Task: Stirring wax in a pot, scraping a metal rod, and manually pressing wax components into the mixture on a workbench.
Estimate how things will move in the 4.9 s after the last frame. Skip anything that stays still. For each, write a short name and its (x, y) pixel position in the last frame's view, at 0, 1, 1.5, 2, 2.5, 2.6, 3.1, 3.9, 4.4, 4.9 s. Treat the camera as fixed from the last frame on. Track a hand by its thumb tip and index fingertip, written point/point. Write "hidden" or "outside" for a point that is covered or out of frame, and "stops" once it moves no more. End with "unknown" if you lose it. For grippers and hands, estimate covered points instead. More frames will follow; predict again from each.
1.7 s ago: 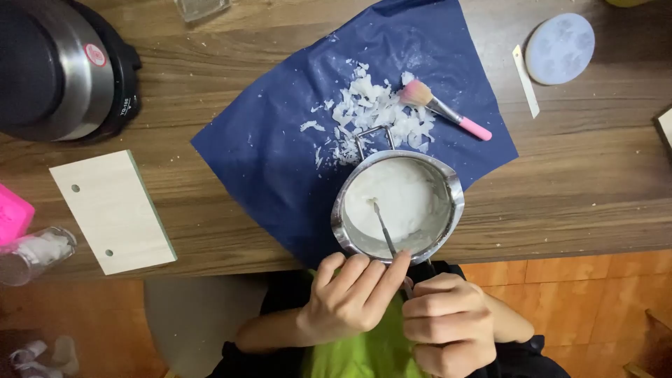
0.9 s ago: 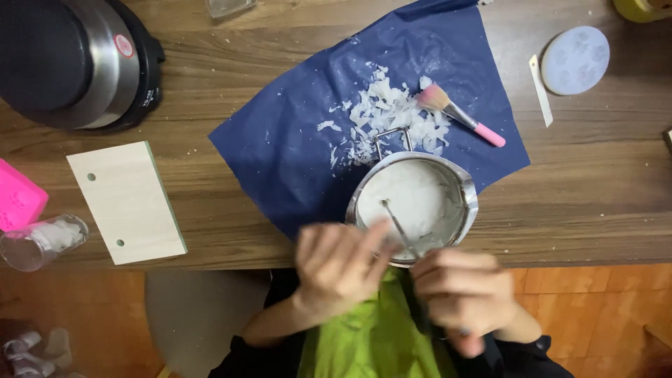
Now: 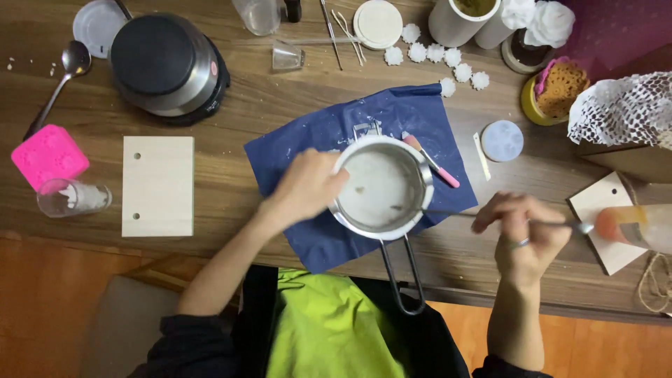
steel melting pot with black handle: (380, 188) (335, 187) (358, 191) (366, 195) stops
thin metal stirring rod: (498, 217) (382, 161) (383, 115) (473, 135) (409, 168) (418, 177) (444, 190) hidden hidden hidden
dark blue cloth: (357, 128) (386, 137) (361, 125) (366, 135) stops
left hand: (349, 170)/(335, 179) (294, 171)/(289, 186) (326, 176)/(311, 187) (337, 134)/(332, 112) (365, 164)/(378, 162) (367, 173)/(371, 172) (372, 185)/(371, 175) (372, 180)/(368, 183) (369, 177)/(366, 179) (361, 172)/(367, 178)
right hand: (505, 207)/(486, 223) (369, 217)/(382, 181) (379, 166)/(382, 148) (520, 188)/(482, 184) (429, 213)/(404, 194) (412, 236)/(407, 191) (416, 186)/(408, 213) (391, 174)/(366, 173) (364, 184)/(380, 185) (369, 169)/(382, 177)

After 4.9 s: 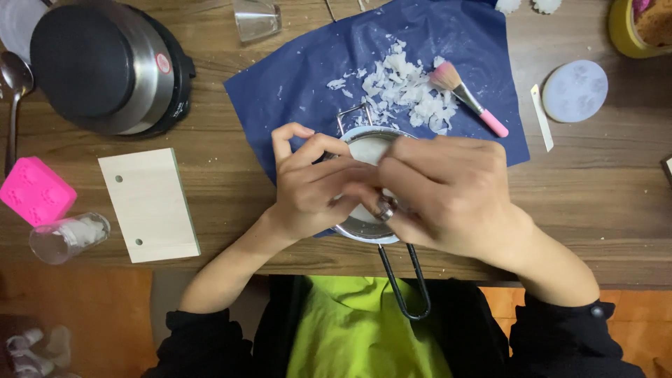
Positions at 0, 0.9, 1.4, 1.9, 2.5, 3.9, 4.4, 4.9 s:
thin metal stirring rod: hidden hidden hidden hidden (389, 202) hidden hidden (375, 206)
left hand: (366, 171)/(375, 174) (370, 170)/(372, 177) (375, 179)/(376, 181) (378, 186)/(388, 183) (377, 186)/(363, 185) (383, 178)/(378, 186) (377, 189)/(367, 171) (371, 174)/(381, 171)
right hand: (370, 182)/(393, 184) (387, 200)/(372, 175) (392, 200)/(379, 195) (403, 206)/(370, 200) (383, 212)/(358, 189) (370, 222)/(404, 219) (357, 224)/(378, 216) (409, 184)/(355, 173)

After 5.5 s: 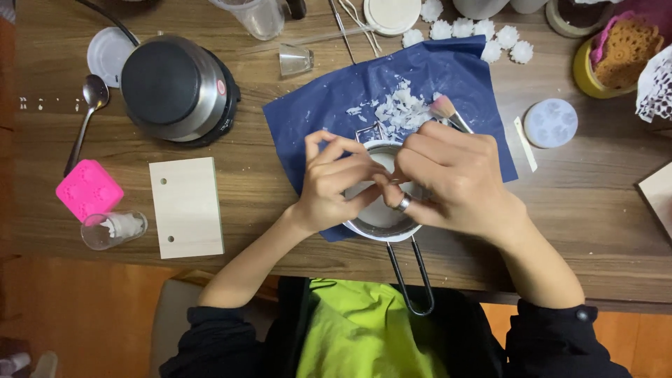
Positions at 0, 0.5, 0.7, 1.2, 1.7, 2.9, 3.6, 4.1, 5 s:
thin metal stirring rod: (391, 185) (393, 186) (394, 182) (399, 189) hidden (386, 226) (415, 174) (371, 191) hidden
left hand: (387, 179)/(383, 180) (399, 191)/(376, 181) (392, 179)/(377, 177) (378, 174)/(380, 185) (392, 178)/(384, 182) (371, 168)/(393, 173) (362, 161)/(387, 164) (397, 219)/(382, 170) (419, 196)/(418, 166)
right hand: (382, 178)/(417, 181) (407, 173)/(410, 180) (385, 173)/(415, 173) (423, 175)/(407, 180) (387, 177)/(421, 182) (390, 250)/(377, 254) (405, 182)/(414, 176) (387, 182)/(397, 187) (403, 184)/(409, 184)

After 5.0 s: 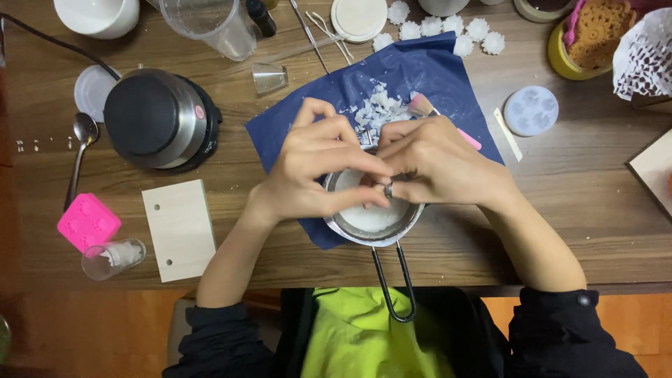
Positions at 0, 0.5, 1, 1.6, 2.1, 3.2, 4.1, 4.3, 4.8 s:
thin metal stirring rod: hidden hidden hidden hidden (391, 182) hidden (340, 213) hidden hidden
left hand: (393, 202)/(387, 173) (386, 195)/(383, 197) (386, 194)/(387, 186) (394, 202)/(403, 196) (391, 183)/(379, 183) (372, 170)/(374, 179) (386, 183)/(380, 190) (388, 200)/(385, 209) (398, 207)/(380, 193)
right hand: (382, 190)/(388, 189) (378, 194)/(372, 197) (374, 183)/(401, 186) (379, 189)/(376, 203) (379, 194)/(392, 184) (370, 192)/(399, 179) (371, 197)/(386, 187) (397, 204)/(384, 210) (377, 205)/(399, 191)

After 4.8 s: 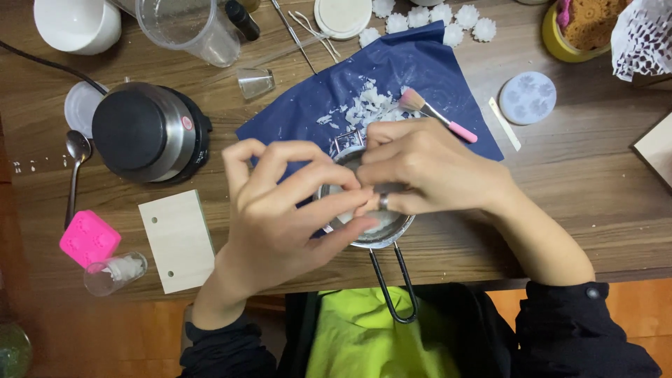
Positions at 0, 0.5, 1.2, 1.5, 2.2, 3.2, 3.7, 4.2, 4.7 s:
left hand: (384, 212)/(366, 198) (381, 197)/(383, 167) (371, 190)/(369, 200) (373, 196)/(363, 183) (374, 199)/(370, 208) (387, 212)/(349, 199) (365, 194)/(358, 199) (366, 195)/(354, 203) (367, 195)/(360, 204)
right hand: (364, 209)/(389, 191) (397, 194)/(376, 191) (391, 195)/(375, 203) (381, 194)/(386, 192) (358, 208)/(386, 204) (369, 200)/(368, 200) (366, 202)/(368, 205) (348, 200)/(376, 193) (372, 195)/(382, 199)

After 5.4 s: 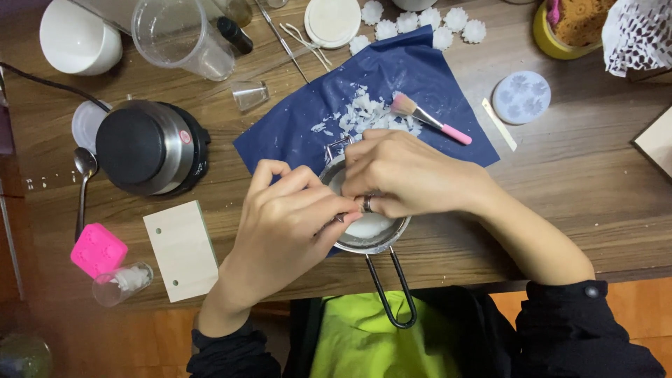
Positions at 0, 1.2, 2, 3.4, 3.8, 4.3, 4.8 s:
thin metal stirring rod: (340, 217) (335, 218) (334, 204) hidden hidden (379, 219) hidden
left hand: (359, 204)/(347, 217) (363, 209)/(355, 223) (362, 199)/(353, 204) (360, 199)/(356, 218) (360, 207)/(376, 223) (369, 181)/(360, 178) (367, 199)/(361, 214)
right hand: (373, 202)/(375, 199) (368, 207)/(367, 199) (373, 195)/(364, 188) (376, 191)/(347, 196) (379, 220)/(345, 218) (353, 179)/(390, 195) (366, 235)/(352, 220)

